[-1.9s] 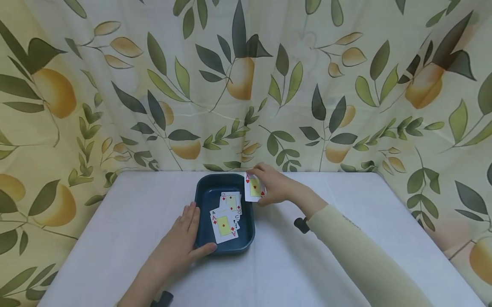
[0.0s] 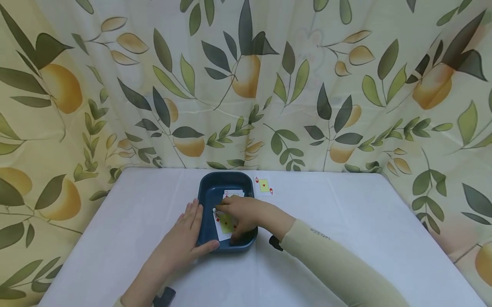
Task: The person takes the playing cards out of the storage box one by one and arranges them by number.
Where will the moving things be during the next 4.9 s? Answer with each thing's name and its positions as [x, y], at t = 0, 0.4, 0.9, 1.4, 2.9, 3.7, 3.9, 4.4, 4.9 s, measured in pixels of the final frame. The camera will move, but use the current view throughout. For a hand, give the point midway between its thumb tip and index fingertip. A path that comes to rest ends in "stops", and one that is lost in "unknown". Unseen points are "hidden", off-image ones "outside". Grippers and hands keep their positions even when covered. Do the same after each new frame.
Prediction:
ace of diamonds card: [225, 223] [226, 224] [226, 223] [236, 201] [286, 183] [290, 185] stops
right hand: [230, 225] [229, 227] [229, 225] [239, 202] [292, 184] [282, 183] [268, 181] [241, 204] [236, 224]

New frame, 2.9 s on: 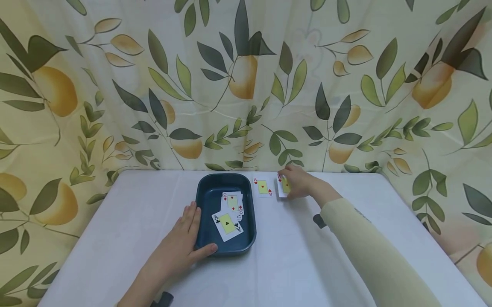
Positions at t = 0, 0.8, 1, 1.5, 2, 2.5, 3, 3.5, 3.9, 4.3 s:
ace of clubs card: [228, 223] [228, 223] [228, 223] [228, 223] [227, 223] [224, 223] [222, 215] [230, 204] [260, 189] [278, 186]
right hand: [291, 185] [281, 184] [266, 182] [239, 206] [235, 226] [232, 224] [228, 214] [236, 203] [265, 188] [283, 184]

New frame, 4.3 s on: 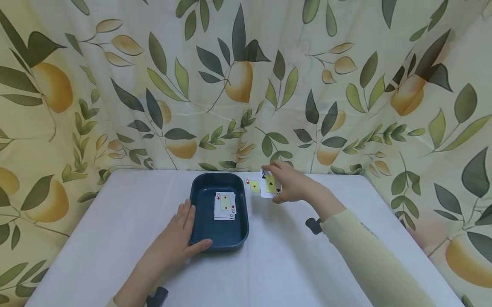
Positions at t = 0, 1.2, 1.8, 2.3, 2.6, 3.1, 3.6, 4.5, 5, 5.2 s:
ace of clubs card: [271, 184] [302, 190] stops
right hand: [275, 183] [308, 189] [313, 186] [310, 185] [294, 182] [237, 194] [228, 203] [227, 206] [223, 206] [224, 202]

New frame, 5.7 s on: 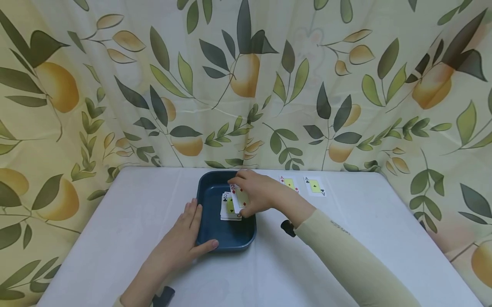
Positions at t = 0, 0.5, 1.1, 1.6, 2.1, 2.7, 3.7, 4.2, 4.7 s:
two of diamonds card: [240, 197] [253, 196] [266, 199] [267, 203] [265, 208] [266, 215] stops
right hand: [242, 198] [256, 196] [268, 198] [270, 204] [268, 210] [269, 205] [236, 201] [233, 205] [233, 207]

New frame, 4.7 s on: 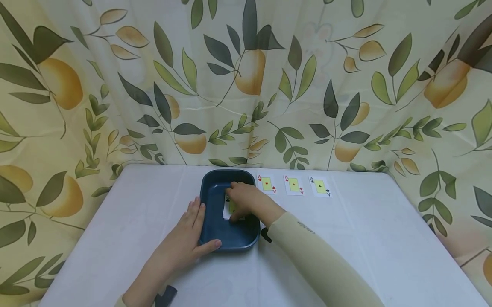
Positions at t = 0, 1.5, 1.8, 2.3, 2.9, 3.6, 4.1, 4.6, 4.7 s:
two of clubs card: [232, 206] [231, 203] [235, 201] [247, 197] [267, 201] [293, 205] [299, 210] stops
right hand: [236, 206] [233, 201] [237, 199] [249, 195] [269, 200] [294, 205] [302, 209] stops

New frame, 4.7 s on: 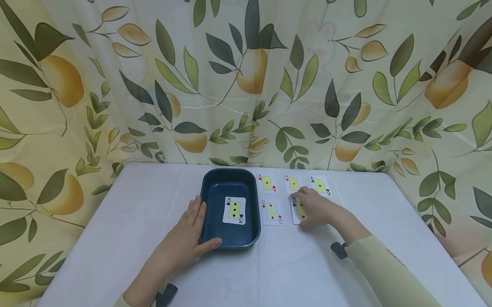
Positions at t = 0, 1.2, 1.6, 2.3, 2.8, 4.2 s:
three of spades card: [234, 211] [234, 211] [234, 211] [232, 211] [231, 214] [268, 213]
right hand: [303, 210] [263, 202] [245, 206] [237, 212] [234, 213] [269, 210]

